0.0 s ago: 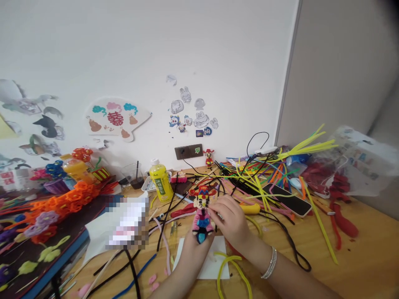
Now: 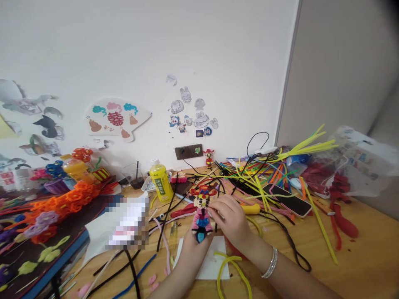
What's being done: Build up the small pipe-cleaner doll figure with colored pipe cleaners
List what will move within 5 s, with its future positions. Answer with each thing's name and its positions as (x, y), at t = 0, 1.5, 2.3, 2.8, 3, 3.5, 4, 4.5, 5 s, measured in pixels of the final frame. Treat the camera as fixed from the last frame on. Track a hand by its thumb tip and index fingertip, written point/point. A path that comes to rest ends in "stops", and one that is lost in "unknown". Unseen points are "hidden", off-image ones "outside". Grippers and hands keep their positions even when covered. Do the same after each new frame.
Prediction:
pink pipe-cleaner doll with red headdress: (202, 214) (204, 216) (205, 214) (199, 213) (202, 214) (207, 217) (206, 221) stops
left hand: (209, 232)/(211, 227) (200, 230)/(205, 219) (204, 231)/(209, 218) unknown
right hand: (212, 209)/(210, 212) (211, 208)/(209, 214) (214, 210)/(210, 211) (216, 207)/(213, 209) (214, 208)/(212, 209) (208, 212)/(211, 208) (205, 221)/(210, 212) (207, 223)/(207, 216) (206, 225)/(207, 217)

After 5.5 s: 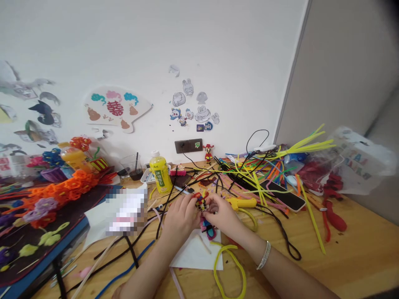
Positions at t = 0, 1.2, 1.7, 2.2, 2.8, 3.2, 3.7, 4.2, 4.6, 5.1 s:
left hand: (197, 210)/(198, 200) (199, 211)/(200, 212) (198, 211)/(201, 213) (199, 211)/(202, 212) (200, 212)/(203, 212) (198, 213)/(201, 212) (198, 214)/(201, 211) (199, 213)/(203, 212) (200, 214)/(203, 212) (196, 208)/(195, 203)
right hand: (205, 214)/(207, 207) (210, 210)/(205, 214) (208, 210)/(207, 214) (209, 210)/(208, 215) (210, 210)/(209, 215) (211, 206)/(206, 205) (210, 207)/(206, 205) (210, 208)/(206, 206) (210, 208)/(206, 206) (210, 204)/(209, 202)

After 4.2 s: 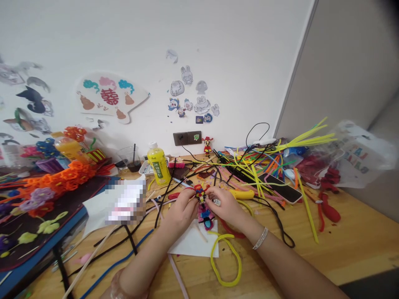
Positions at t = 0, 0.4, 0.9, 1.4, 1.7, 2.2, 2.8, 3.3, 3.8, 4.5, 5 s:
pink pipe-cleaner doll with red headdress: (204, 207) (204, 207) (204, 207) (208, 200) (205, 197) (201, 195) (203, 196) (203, 197) (195, 194) (208, 203) (206, 201)
left hand: (197, 204)/(201, 203) (197, 205)/(200, 204) (194, 199)/(193, 194) (209, 221)/(212, 205) (207, 216)/(211, 206) (210, 213)/(204, 211) (211, 213)/(205, 214) (212, 217)/(203, 216) (210, 216)/(203, 213) (201, 229)/(210, 205) (199, 226)/(207, 209)
right hand: (208, 199)/(204, 197) (208, 199)/(203, 197) (208, 195)/(207, 193) (213, 189)/(214, 189) (211, 186)/(210, 193) (210, 188)/(213, 198) (211, 187)/(216, 198) (210, 189)/(215, 201) (211, 184)/(212, 194) (217, 177)/(211, 186) (220, 177)/(215, 178)

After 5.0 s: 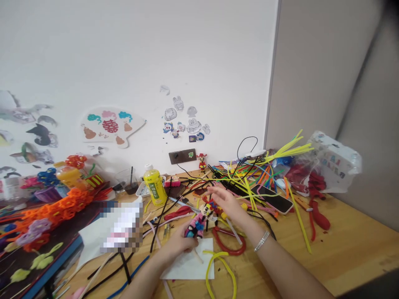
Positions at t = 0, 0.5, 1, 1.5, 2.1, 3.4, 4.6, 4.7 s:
pink pipe-cleaner doll with red headdress: (201, 219) (188, 209) (173, 203) (147, 195) (152, 205) (177, 205) stops
short black pipe cleaner piece: hidden hidden hidden hidden hidden (184, 234) (199, 217) (199, 216)
left hand: (195, 246)/(203, 227) (190, 228)/(186, 229) (185, 220)/(183, 218) (161, 202)/(156, 207) (153, 221)/(152, 216) (188, 214)/(184, 218) (194, 207)/(191, 211) (195, 208)/(192, 212)
right hand: (212, 193)/(208, 194) (224, 185)/(225, 197) (224, 185)/(223, 193) (211, 205)/(207, 204) (221, 197)/(220, 199) (182, 245)/(181, 247) (203, 224)/(205, 226) (204, 224)/(205, 225)

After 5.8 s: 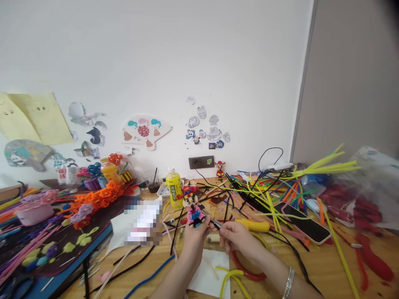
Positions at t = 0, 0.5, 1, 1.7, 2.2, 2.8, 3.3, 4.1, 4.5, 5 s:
pink pipe-cleaner doll with red headdress: (193, 208) (194, 207) (194, 207) (194, 208) (200, 213) (203, 215) (201, 214) (197, 209) (200, 210) (196, 209)
left hand: (212, 215)/(209, 218) (214, 216)/(210, 218) (214, 217)/(210, 219) (213, 217)/(208, 218) (218, 221)/(211, 222) (220, 224)/(214, 224) (221, 224)/(215, 224) (217, 219)/(211, 220) (218, 220)/(213, 221) (215, 218)/(209, 219)
right hand: (220, 227)/(222, 237) (219, 226)/(222, 236) (220, 226)/(222, 236) (223, 219)/(223, 230) (226, 219)/(228, 232) (228, 220)/(227, 230) (226, 218)/(230, 230) (227, 219)/(227, 228) (225, 220)/(230, 228) (227, 215)/(225, 228)

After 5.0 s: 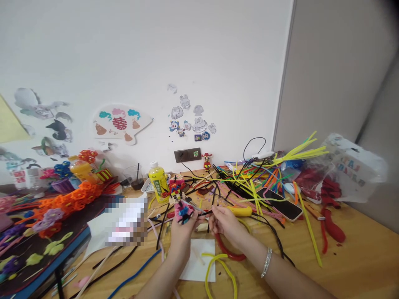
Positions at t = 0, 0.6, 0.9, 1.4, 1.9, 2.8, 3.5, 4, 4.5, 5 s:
pink pipe-cleaner doll with red headdress: (180, 203) (182, 204) (182, 205) (183, 206) (183, 206) (182, 204) (178, 204) (176, 201) (167, 200) (178, 202)
short black pipe cleaner piece: (205, 214) (207, 215) (207, 215) (207, 216) (206, 217) (206, 216) (201, 215) (196, 212) (192, 209) (199, 214)
cream-colored lighter: (204, 227) (204, 227) (204, 227) (204, 227) (204, 227) (204, 227) (204, 227) (202, 228) (202, 214) (211, 216)
left hand: (200, 210)/(194, 212) (202, 213)/(198, 214) (202, 213)/(198, 214) (201, 213)/(199, 214) (203, 213)/(199, 215) (202, 212)/(199, 213) (199, 211)/(194, 212) (194, 207)/(188, 211) (189, 204)/(184, 214) (196, 207)/(193, 214)
right hand: (211, 206)/(210, 218) (211, 206)/(211, 219) (213, 206)/(209, 222) (212, 207)/(211, 225) (211, 209)/(210, 225) (211, 208)/(211, 224) (207, 210)/(211, 222) (203, 227)/(200, 227) (207, 216)/(201, 210) (204, 215)/(205, 218)

